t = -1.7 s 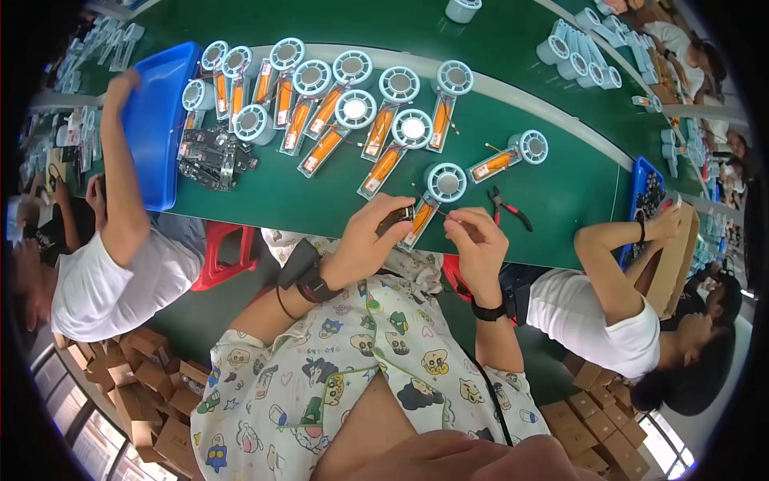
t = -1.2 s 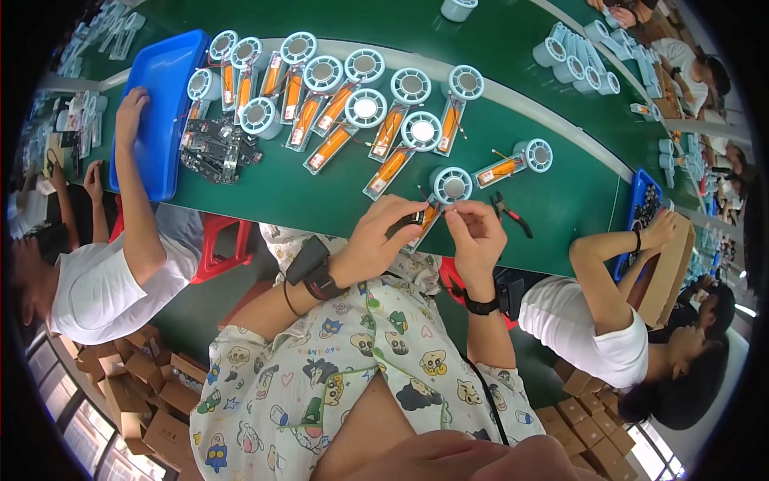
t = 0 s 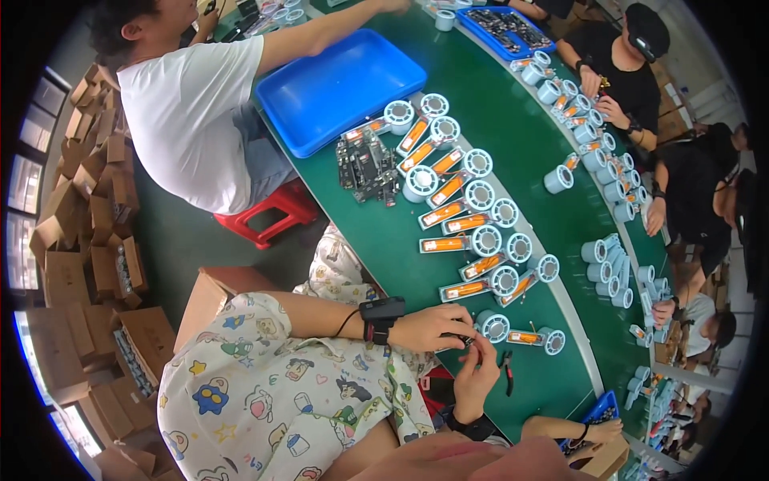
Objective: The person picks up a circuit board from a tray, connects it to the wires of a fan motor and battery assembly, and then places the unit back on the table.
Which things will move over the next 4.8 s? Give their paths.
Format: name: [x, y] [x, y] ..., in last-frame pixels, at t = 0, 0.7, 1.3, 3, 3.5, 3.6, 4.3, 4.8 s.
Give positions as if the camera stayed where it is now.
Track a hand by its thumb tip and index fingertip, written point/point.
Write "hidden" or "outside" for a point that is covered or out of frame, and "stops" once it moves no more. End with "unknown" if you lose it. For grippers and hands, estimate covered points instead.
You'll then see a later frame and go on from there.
left hand: [459, 350]/[473, 338] [459, 350]/[475, 340] [458, 351]/[475, 341] [460, 349]/[476, 339] [453, 347]/[469, 337] [451, 346]/[468, 336] [445, 348]/[465, 338] [442, 349]/[462, 340]

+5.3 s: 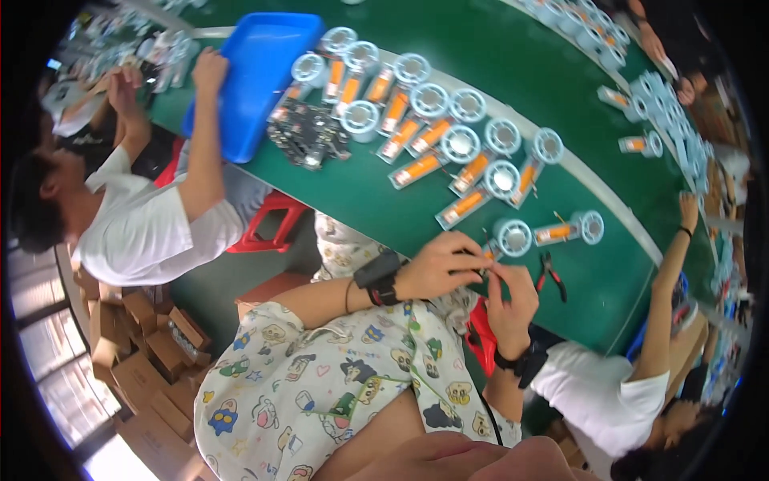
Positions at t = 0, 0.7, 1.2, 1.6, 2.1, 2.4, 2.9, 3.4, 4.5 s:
light blue handheld fan assembly: [502, 245] [503, 241] [507, 243] [504, 245] [501, 242] [500, 243] [500, 246] [486, 260] [489, 260]
black circuit board: [476, 271] [479, 256] [490, 261] [487, 268] [476, 263] [476, 266] [475, 270] [470, 264] [470, 263]
right hand: [493, 274]/[493, 267] [496, 267]/[507, 259] [508, 251]/[514, 234] [503, 255]/[501, 243] [493, 261]/[492, 249] [494, 262]/[492, 249] [492, 259]/[492, 253] [482, 270]/[485, 259] [482, 268]/[487, 247]

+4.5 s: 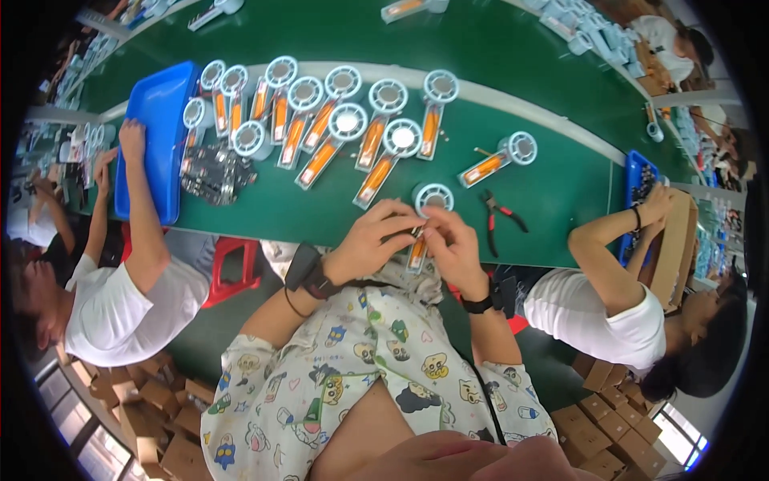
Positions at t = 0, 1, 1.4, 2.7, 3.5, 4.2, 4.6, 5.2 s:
light blue handheld fan assembly: [425, 222] [426, 224] [425, 224] [413, 237] [411, 253] [426, 246] [422, 241] [408, 213]
black circuit board: [407, 233] [404, 229] [400, 237] [391, 248] [407, 281] [423, 270] [420, 266] [408, 234]
left hand: [408, 241]/[418, 222] [411, 245]/[421, 229] [413, 247]/[423, 232] [418, 240]/[417, 226] [415, 240]/[415, 233] [420, 234]/[413, 225] [425, 240]/[415, 226] [420, 258]/[407, 240]
right hand: [423, 233]/[419, 211] [429, 232]/[419, 215] [426, 243]/[420, 218] [430, 238]/[428, 227] [432, 244]/[431, 227] [431, 232]/[435, 218] [434, 233]/[437, 219] [421, 241]/[433, 227]

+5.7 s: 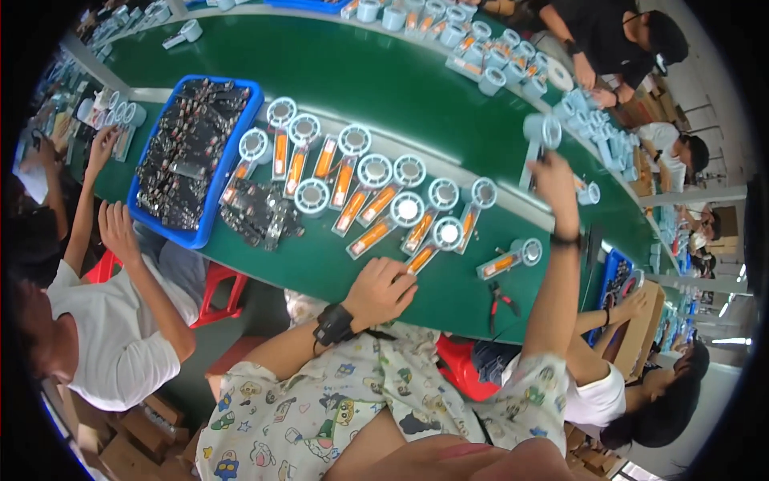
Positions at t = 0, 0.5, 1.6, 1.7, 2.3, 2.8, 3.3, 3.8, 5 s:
light blue handheld fan assembly: [538, 147] [486, 141] stops
black circuit board: [533, 172] [485, 152] stops
light blue handheld fan assembly: [475, 212] [465, 208] [465, 260] [465, 260] [465, 260] [465, 260] [465, 260] [465, 260] [457, 268]
black circuit board: hidden hidden [409, 307] [415, 298] [442, 289] [434, 284] [444, 278] [437, 279] [427, 286]
left hand: [411, 283]/[412, 280] [405, 283]/[411, 279] [402, 315]/[408, 294] [410, 313]/[413, 293] [432, 304]/[443, 279] [440, 292]/[440, 269] [453, 283]/[453, 266] [448, 290]/[449, 272] [434, 293]/[437, 277]
right hand: [531, 162]/[540, 162] [479, 192]/[482, 180] [398, 315]/[393, 307] [407, 312]/[404, 307] [455, 281]/[456, 270] [457, 285]/[456, 280] [456, 274]/[456, 268] [454, 276]/[456, 271] [443, 288]/[446, 284]

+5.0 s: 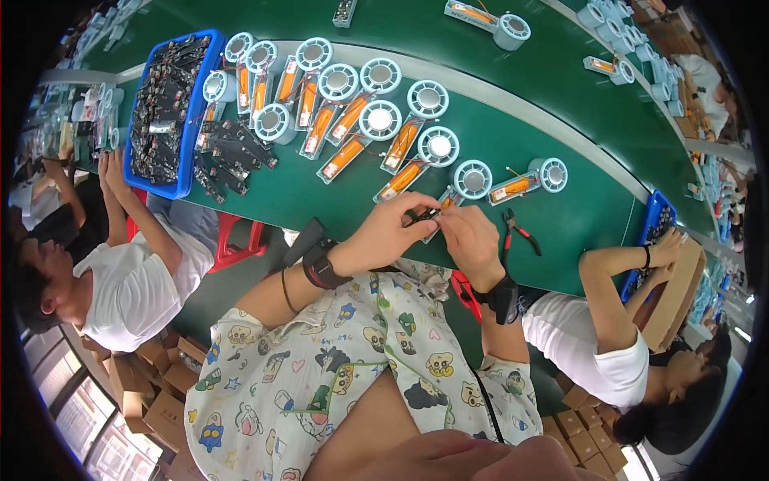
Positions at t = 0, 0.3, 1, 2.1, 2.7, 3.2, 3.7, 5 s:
light blue handheld fan assembly: [493, 24] [493, 24] [493, 24] hidden hidden hidden hidden outside
left hand: [432, 224]/[437, 205] [427, 228]/[434, 213] [420, 229]/[425, 203] [427, 232]/[439, 206] [426, 228]/[440, 206] [430, 231]/[443, 208] [431, 230]/[446, 211] [432, 248]/[445, 222]
right hand: [443, 218]/[444, 214] [435, 219]/[441, 211] [436, 244]/[441, 234] [462, 217]/[469, 210] [451, 223]/[447, 208] [451, 220]/[448, 208] [453, 224]/[463, 199] [310, 5]/outside

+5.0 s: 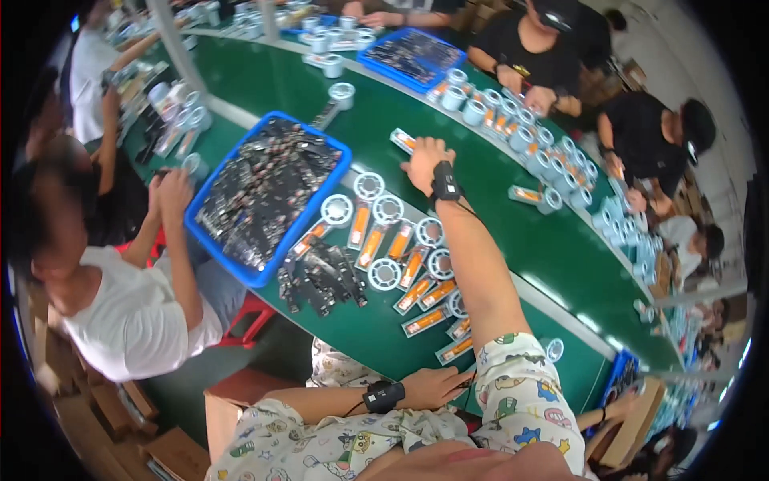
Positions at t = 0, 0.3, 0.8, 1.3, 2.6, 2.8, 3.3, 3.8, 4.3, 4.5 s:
light blue handheld fan assembly: [417, 148] [497, 193] [501, 202] [528, 305] [529, 320] stops
light blue handheld fan assembly: [536, 198] [536, 198] [516, 189] [523, 280] [528, 301] stops
left hand: [459, 392]/[473, 375] [455, 394]/[468, 379] [457, 394]/[465, 374] [459, 391]/[468, 369] [456, 383]/[469, 369] [456, 383]/[471, 370] [451, 381]/[469, 373] [445, 383]/[469, 377] [467, 387]/[476, 370] [468, 385]/[473, 367]
right hand: [414, 163]/[423, 148] [503, 197]/[502, 187] [510, 210]/[507, 199] [522, 308]/[519, 299] [469, 377]/[468, 372] [466, 379]/[466, 373] [469, 382]/[471, 374] [469, 383]/[474, 379] [473, 382]/[475, 373] [476, 375]/[480, 369]

